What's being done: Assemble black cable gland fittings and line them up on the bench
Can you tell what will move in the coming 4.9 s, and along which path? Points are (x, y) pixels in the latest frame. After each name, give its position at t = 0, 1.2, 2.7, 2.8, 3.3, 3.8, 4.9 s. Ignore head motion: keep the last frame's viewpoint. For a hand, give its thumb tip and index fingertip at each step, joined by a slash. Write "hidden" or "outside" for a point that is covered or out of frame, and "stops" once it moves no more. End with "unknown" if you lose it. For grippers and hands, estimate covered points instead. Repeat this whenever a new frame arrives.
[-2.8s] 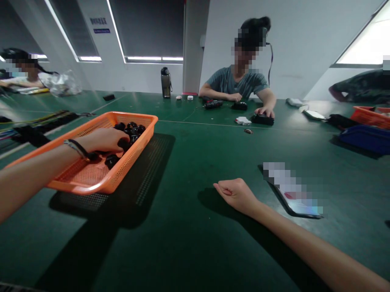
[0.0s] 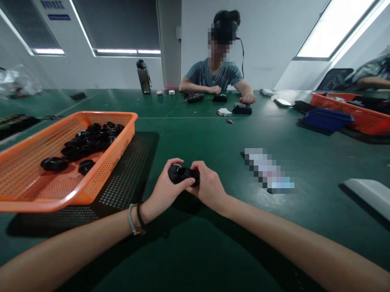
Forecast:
black plastic fitting: (177, 174) (178, 162) (182, 165) (182, 166) (182, 162) (182, 164) (181, 166)
black plastic fitting: (193, 176) (193, 164) (197, 168) (196, 168) (193, 163) (193, 165) (192, 167)
left hand: (190, 179)/(181, 164) (183, 171)/(180, 155) (186, 172)/(184, 155) (185, 172)/(184, 154) (185, 170)/(184, 157) (186, 171)/(184, 158) (185, 175)/(187, 161)
right hand: (184, 183)/(187, 170) (190, 170)/(188, 159) (191, 175)/(189, 163) (193, 174)/(189, 162) (192, 170)/(188, 160) (192, 171)/(188, 160) (194, 174)/(188, 162)

